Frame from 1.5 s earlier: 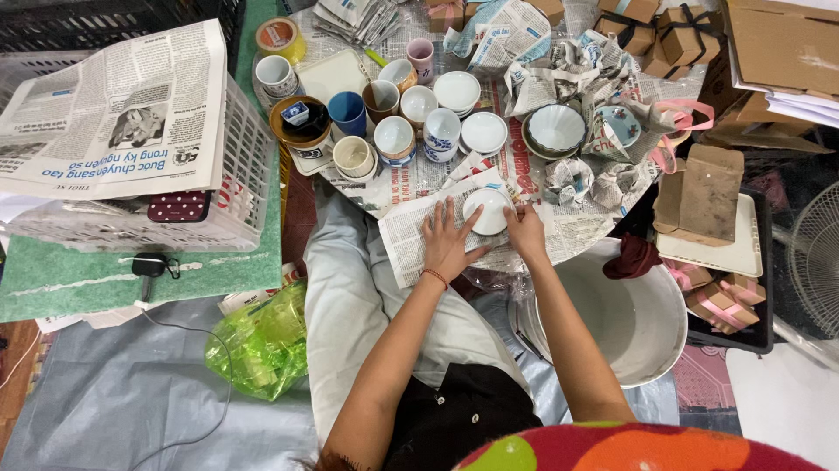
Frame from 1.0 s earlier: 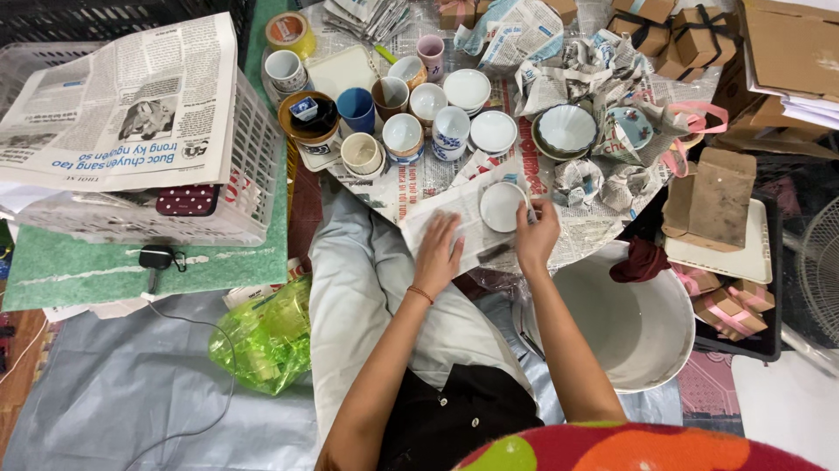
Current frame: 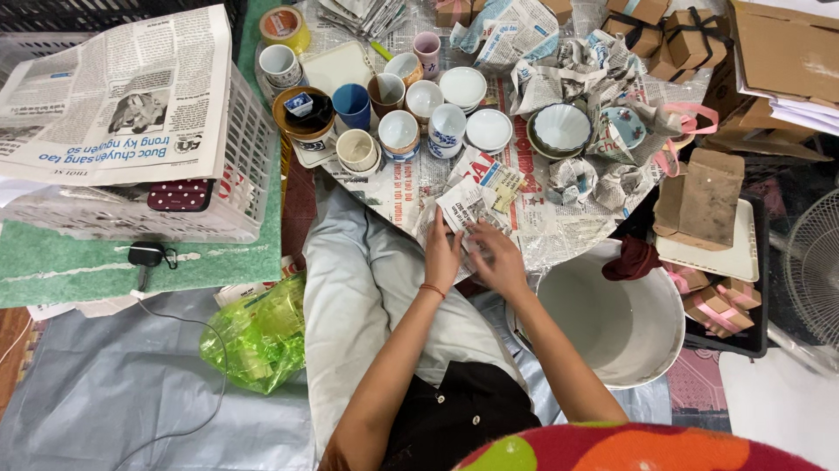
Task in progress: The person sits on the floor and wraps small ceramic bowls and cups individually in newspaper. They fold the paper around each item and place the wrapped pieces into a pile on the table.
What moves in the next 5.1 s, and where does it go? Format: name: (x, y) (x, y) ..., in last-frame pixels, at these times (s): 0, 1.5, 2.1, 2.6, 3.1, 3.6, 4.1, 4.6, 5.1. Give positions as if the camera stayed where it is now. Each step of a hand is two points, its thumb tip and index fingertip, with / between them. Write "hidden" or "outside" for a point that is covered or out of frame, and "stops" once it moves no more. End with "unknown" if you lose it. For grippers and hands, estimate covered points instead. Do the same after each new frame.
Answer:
newspaper wrapping sheet: (461, 217) (461, 222) (448, 235) (441, 238) (448, 243) (460, 234) stops
left hand: (462, 232)/(436, 204) (457, 240)/(452, 239) (427, 217)/(437, 221) (436, 240)/(437, 239) (434, 238)/(435, 237) (452, 217)/(448, 213) (457, 218)/(452, 203) (451, 221)/(449, 206) (449, 225)/(451, 215)
right hand: (470, 249)/(471, 237) (470, 215)/(496, 211) (442, 251)/(449, 234) (458, 248)/(448, 242) (456, 233)/(456, 228) (472, 214)/(465, 218) (472, 220)/(467, 211) (467, 225)/(464, 221) (463, 225)/(465, 217)

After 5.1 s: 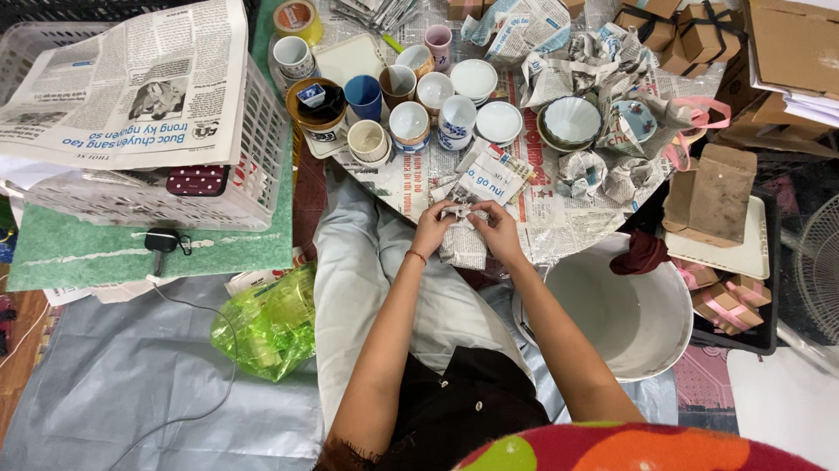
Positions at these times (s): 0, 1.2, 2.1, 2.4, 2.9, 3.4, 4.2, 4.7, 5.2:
newspaper wrapping sheet: (463, 232) (472, 224) (471, 217) stops
left hand: (455, 219)/(458, 209) (471, 222)/(467, 216) (450, 220)/(447, 208) (455, 222)/(455, 206) (448, 218)/(446, 213) (452, 219)/(445, 216) (459, 217)/(455, 217) (466, 225)/(464, 197) (483, 239)/(466, 206)
right hand: (469, 218)/(471, 211) (486, 204)/(493, 199) (500, 202)/(507, 200) stops

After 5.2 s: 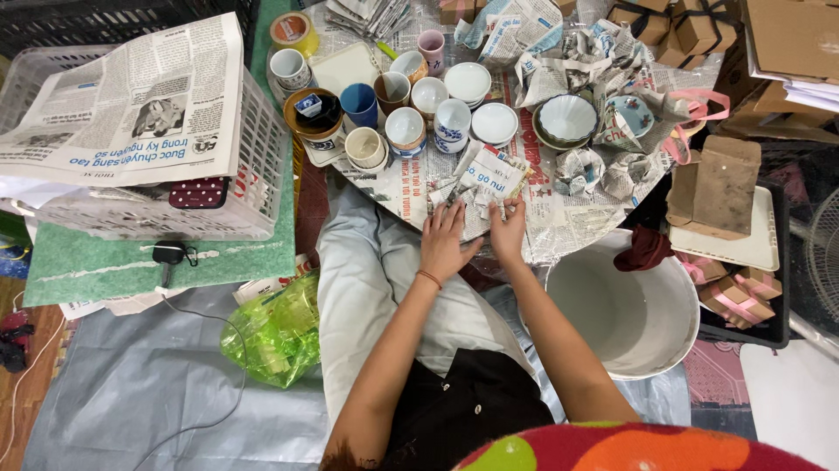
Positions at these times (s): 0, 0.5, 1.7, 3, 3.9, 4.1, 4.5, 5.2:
newspaper wrapping sheet: (469, 217) (477, 217) (475, 210) (477, 213) (543, 199) (568, 175) (598, 147) (637, 55)
left hand: (479, 239)/(460, 207) (464, 236)/(479, 218) (474, 219)/(472, 193) (489, 229)/(475, 196) (529, 194)/(540, 165) (527, 171)/(527, 135) (543, 109)/(544, 86) (574, 102)/(577, 83)
right hand: (493, 205)/(504, 203) (495, 206)/(502, 204) (488, 206)/(489, 196) (491, 206)/(497, 197) (551, 195)/(556, 189) (571, 177)/(579, 173) (617, 148)/(627, 143) (658, 55)/(663, 54)

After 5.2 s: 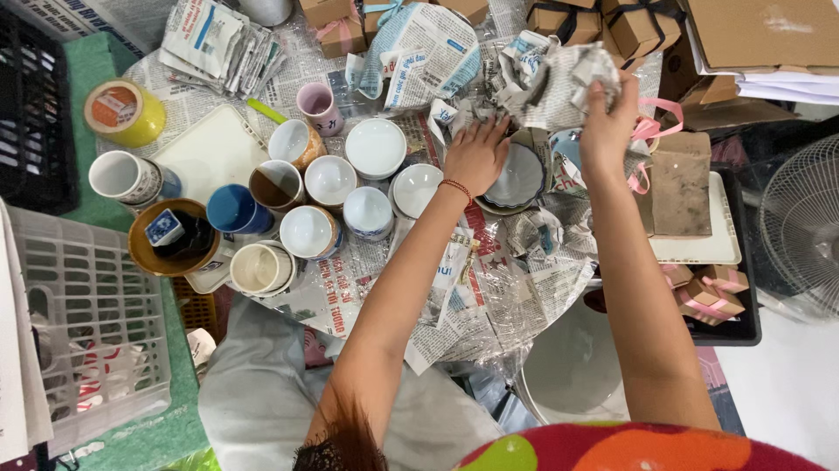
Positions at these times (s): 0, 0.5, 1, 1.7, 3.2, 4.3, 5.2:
newspaper wrapping sheet: (570, 85) (508, 97) (509, 82) (486, 103) (473, 121) (469, 174) (469, 174)
newspaper sheet with blue headline: (439, 288) (439, 288) (439, 288) (439, 288) (439, 288) (418, 318) (420, 335)
left hand: (505, 143)/(503, 117) (498, 147)/(491, 137) (463, 145)/(440, 124) (480, 151)/(462, 134) (488, 188)/(472, 138) (372, 319)/(382, 304) (391, 331)/(361, 297)
right hand: (595, 85)/(600, 80) (519, 88)/(530, 72) (531, 77)/(541, 70) (492, 101)/(502, 86) (465, 140)/(467, 113) (457, 311)/(462, 280) (494, 337)/(487, 353)

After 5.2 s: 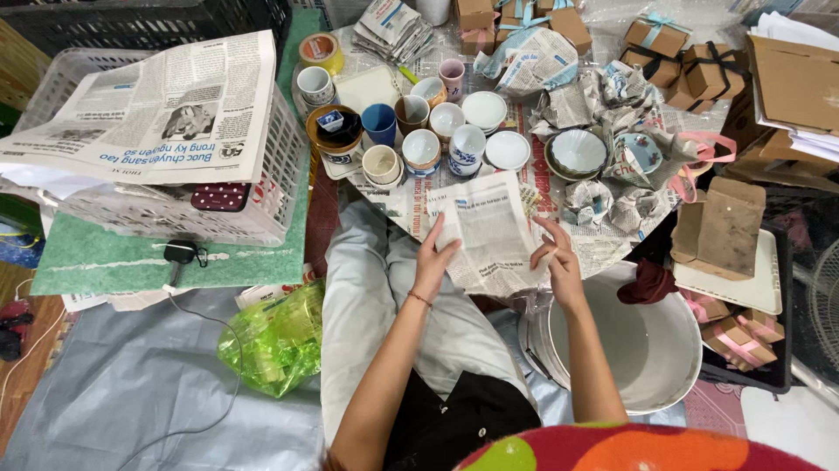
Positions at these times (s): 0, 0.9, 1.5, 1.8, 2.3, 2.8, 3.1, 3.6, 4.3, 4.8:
newspaper sheet with blue headline: (486, 235) (481, 234) (483, 225) (490, 242) (501, 244) (490, 255) (491, 255) (496, 261) stops
small blue-and-white cup: (468, 144) (460, 145) (506, 220) (496, 231) (504, 230) (500, 237) stops
left hand: (459, 243)/(443, 214) (513, 262)/(505, 228) (504, 270)/(484, 224) (462, 235)/(439, 206) (471, 213)/(467, 210) (483, 233)/(489, 226) (478, 249)/(494, 226) (487, 249)/(492, 241) (479, 243)/(487, 223) (494, 211)/(503, 211)
right hand: (542, 253)/(533, 267) (460, 173)/(462, 154) (497, 238)/(506, 233) (492, 253)/(502, 243) (499, 249)/(511, 237) (496, 255)/(507, 244) (497, 254)/(509, 237) (526, 205)/(535, 186) (500, 237)/(500, 224) (526, 240)/(531, 225)

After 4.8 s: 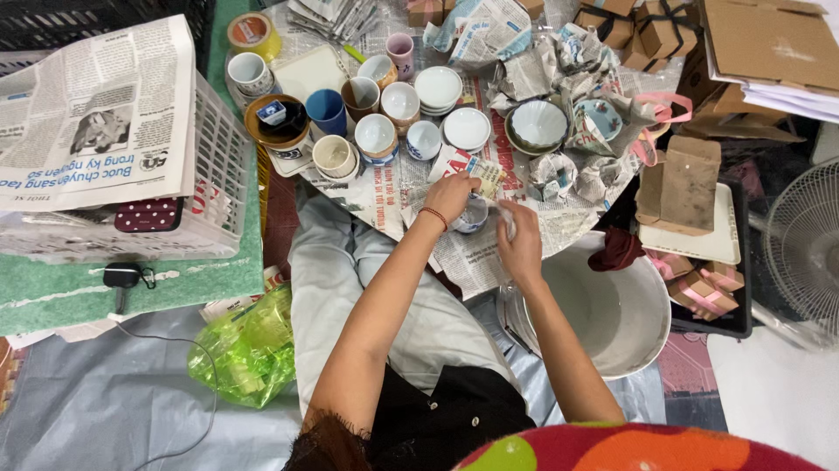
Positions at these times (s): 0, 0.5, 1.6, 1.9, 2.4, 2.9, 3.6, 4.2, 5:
newspaper sheet with blue headline: (469, 245) (482, 241) (475, 233) (476, 233) (473, 229) (474, 228) (468, 225) (469, 224) (462, 224)
left hand: (464, 192)/(473, 190) (463, 203)/(488, 194) (470, 207)/(484, 189) (471, 211)/(479, 194) (459, 204)/(477, 190) stops
right hand: (498, 220)/(502, 203) (515, 210)/(522, 207) (477, 211)/(491, 200) (479, 209)/(490, 200) (504, 208)/(506, 195) (496, 198)/(500, 193) (503, 227)/(499, 218) (489, 235)/(500, 237) (470, 204)/(476, 205)

